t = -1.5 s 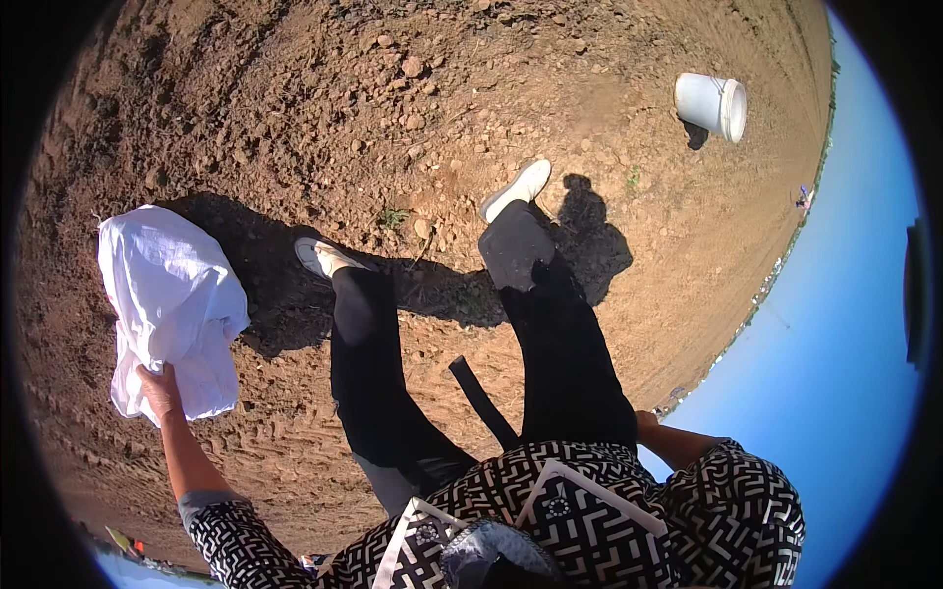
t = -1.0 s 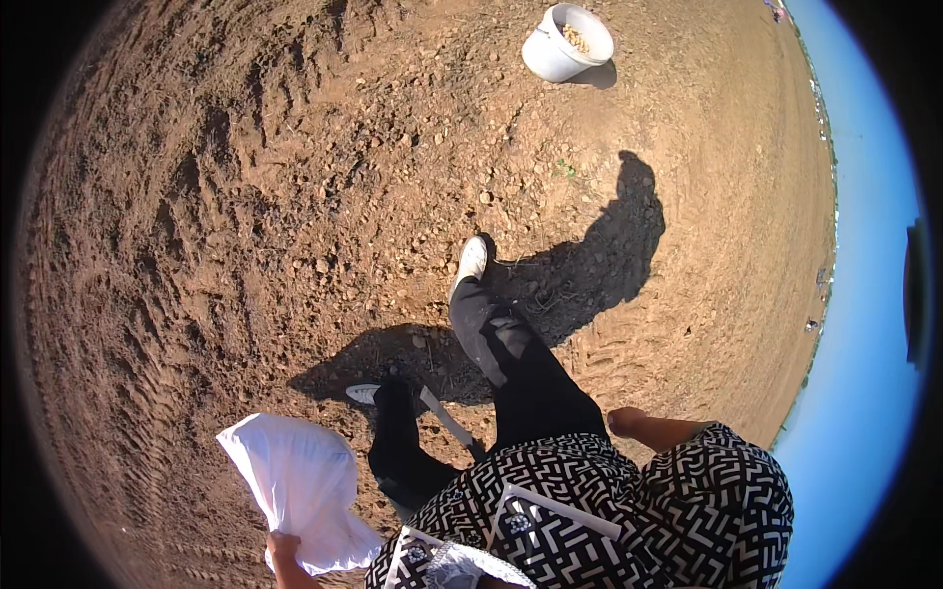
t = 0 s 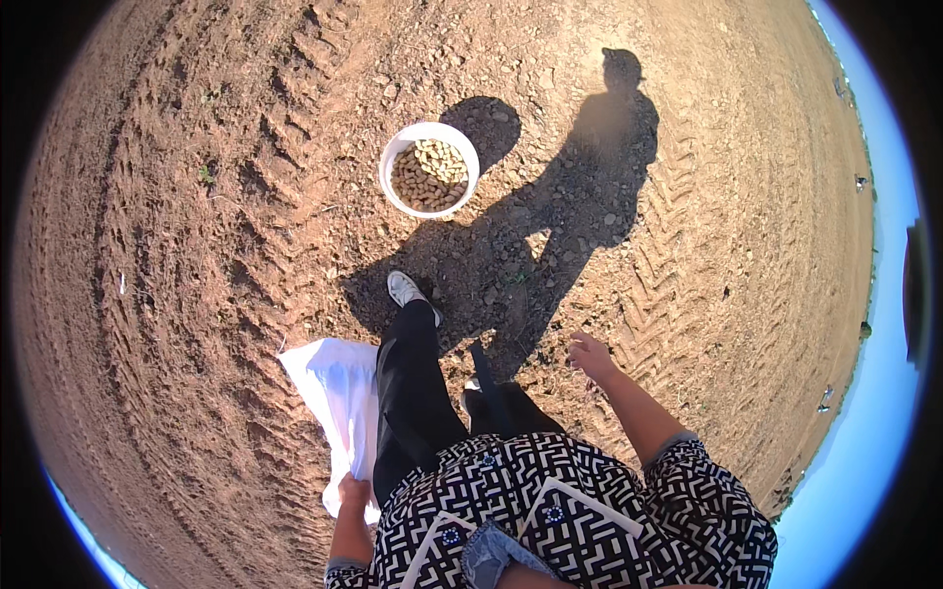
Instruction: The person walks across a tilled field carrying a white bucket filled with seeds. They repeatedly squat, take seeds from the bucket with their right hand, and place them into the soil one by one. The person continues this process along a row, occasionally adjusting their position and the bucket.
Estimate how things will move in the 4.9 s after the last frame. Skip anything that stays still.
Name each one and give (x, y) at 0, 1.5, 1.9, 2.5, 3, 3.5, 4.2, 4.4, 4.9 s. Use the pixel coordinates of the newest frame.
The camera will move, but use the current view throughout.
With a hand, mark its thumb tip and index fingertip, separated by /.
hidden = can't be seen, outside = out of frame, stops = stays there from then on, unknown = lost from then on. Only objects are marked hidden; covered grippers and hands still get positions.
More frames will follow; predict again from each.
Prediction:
white woven sack: (340, 412) (343, 248) (306, 107) outside hidden hidden hidden hidden hidden
white plastic bucket of peanuts: (429, 171) (594, 105) (652, 75) (626, 45) (622, 17) (604, 1) outside outside hidden
left hand: (368, 475)/(360, 472) (363, 255)/(352, 260) (340, 64)/(331, 70) outside unknown
right hand: (570, 349)/(571, 336) (630, 151)/(623, 150) (669, 109)/(662, 114) (639, 72)/(630, 80) (634, 34)/(626, 44) (626, 20)/(620, 33) outside outside outside

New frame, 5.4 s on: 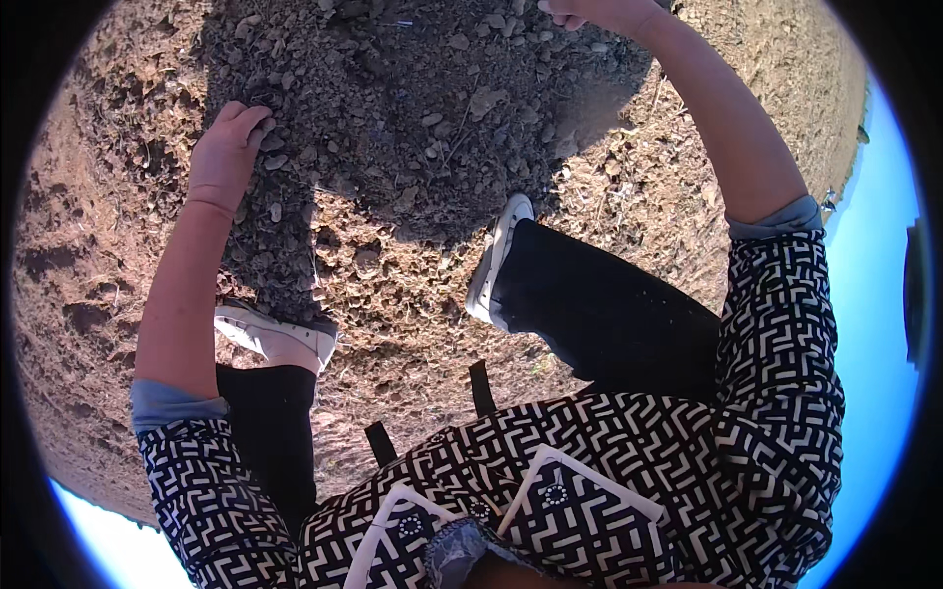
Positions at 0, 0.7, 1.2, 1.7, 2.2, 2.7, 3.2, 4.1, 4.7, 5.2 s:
handful of peanuts: hidden (371, 114) (404, 90) (437, 68) (470, 49) (413, 45) (425, 153) (239, 218) (203, 261) hidden
handful of peanuts: hidden hidden hidden (575, 39) (575, 42) (564, 79) (550, 123) hidden hidden (274, 112)
left hand: (262, 128)/(272, 110) (371, 122)/(376, 118) (419, 135)/(428, 117) (420, 130)/(423, 122) (495, 61)/(495, 49) (437, 44)/(436, 43) (427, 163)/(429, 140) (261, 214)/(250, 208) (187, 243)/(202, 238) (221, 215)/(207, 216)
right hand: (549, 9)/(548, 7) (551, 135)/(546, 127) (550, 60)/(550, 41) (562, 16)/(558, 19) (575, 19)/(571, 20) (586, 46)/(592, 44) (540, 108)/(528, 104) (490, 182)/(476, 164) (291, 167)/(289, 147) (236, 114)/(261, 122)

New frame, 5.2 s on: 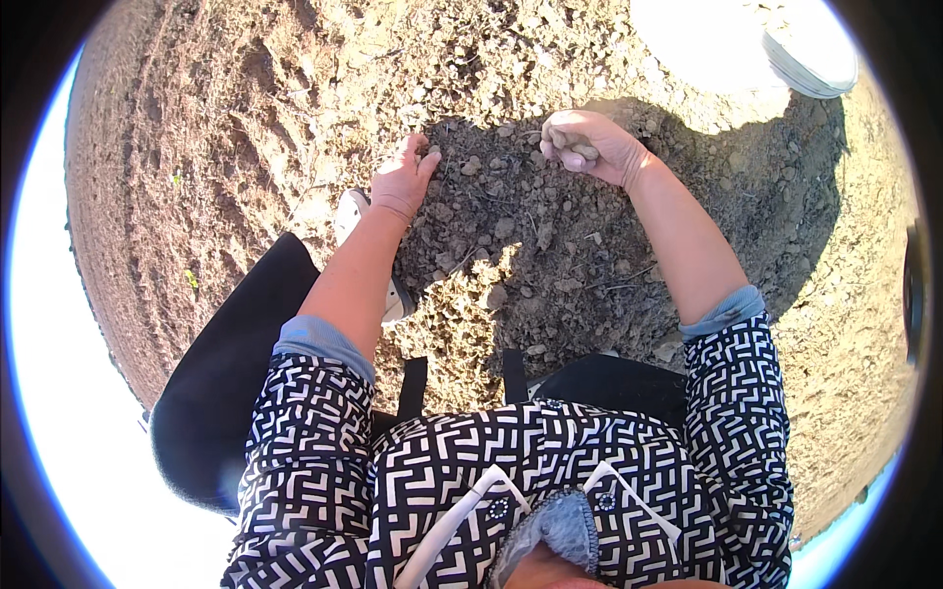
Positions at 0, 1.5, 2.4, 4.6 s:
white plastic bucket of peanuts: (737, 40) (737, 40) outside hidden
left hand: (439, 151)/(424, 140) (573, 27)/(578, 24) (619, 35)/(611, 29) (482, 240)/(510, 240)
right hand: (553, 117)/(555, 139) (677, 124)/(671, 118) (792, 10)/(792, 19) unknown

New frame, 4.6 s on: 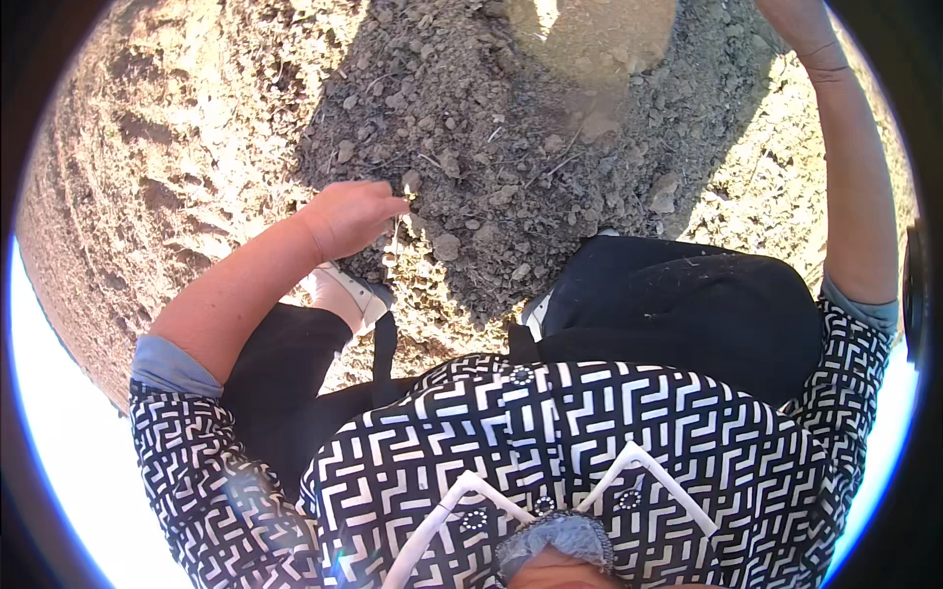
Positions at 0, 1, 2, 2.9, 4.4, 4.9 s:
left hand: (385, 215)/(410, 197) (355, 278)/(344, 256) unknown

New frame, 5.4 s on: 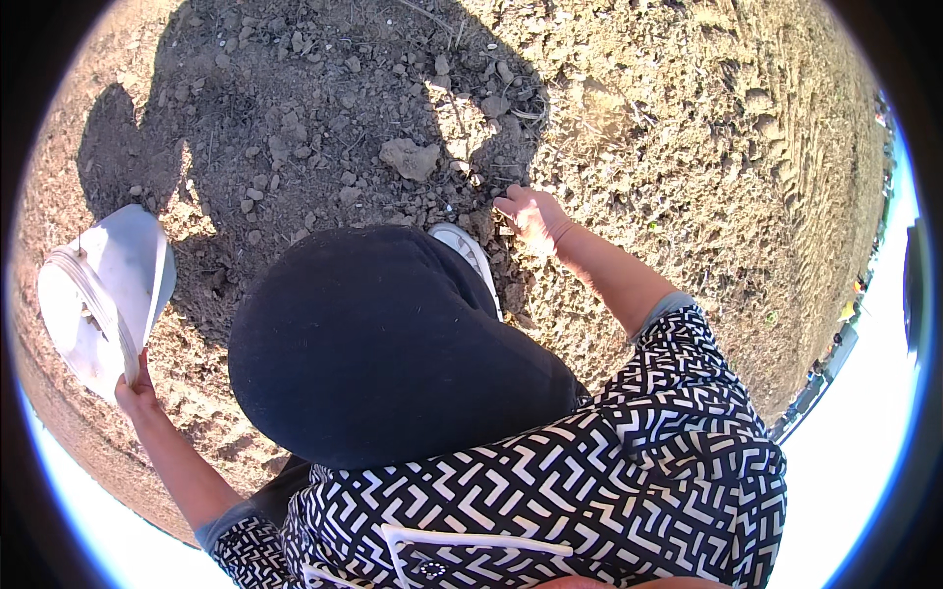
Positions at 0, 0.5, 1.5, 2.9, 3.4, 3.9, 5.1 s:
left hand: (128, 368)/(134, 358) (152, 353)/(147, 349) (146, 367)/(141, 358) (148, 378)/(150, 371) (147, 356)/(152, 348) (125, 383)/(130, 374) (135, 382)/(132, 379)
right hand: (512, 213)/(500, 201) (123, 296)/(104, 290) (613, 148)/(610, 141) (709, 111)/(707, 118) (688, 103)/(693, 104) (734, 87)/(739, 89) outside

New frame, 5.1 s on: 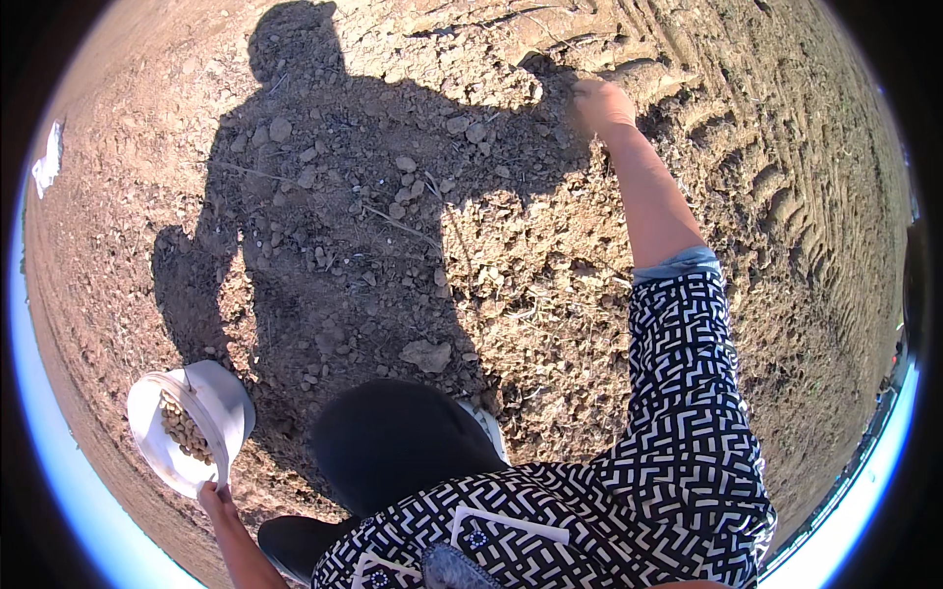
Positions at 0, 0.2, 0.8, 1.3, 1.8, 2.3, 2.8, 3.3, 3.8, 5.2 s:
white plastic bucket of peanuts: (190, 426) (190, 430) (194, 436) (201, 426) (201, 418) stops
handful of peanuts: hidden hidden hidden (336, 128) hidden hidden hidden (301, 196) (294, 186) (341, 236)
right hand: (577, 95)/(579, 88) (580, 88)/(581, 85) (520, 92)/(544, 90) (312, 120)/(312, 131) (265, 210)/(269, 199) (290, 203)/(302, 201) (302, 219)/(302, 210) (276, 195)/(283, 195) (269, 188)/(273, 188) (343, 246)/(336, 240)

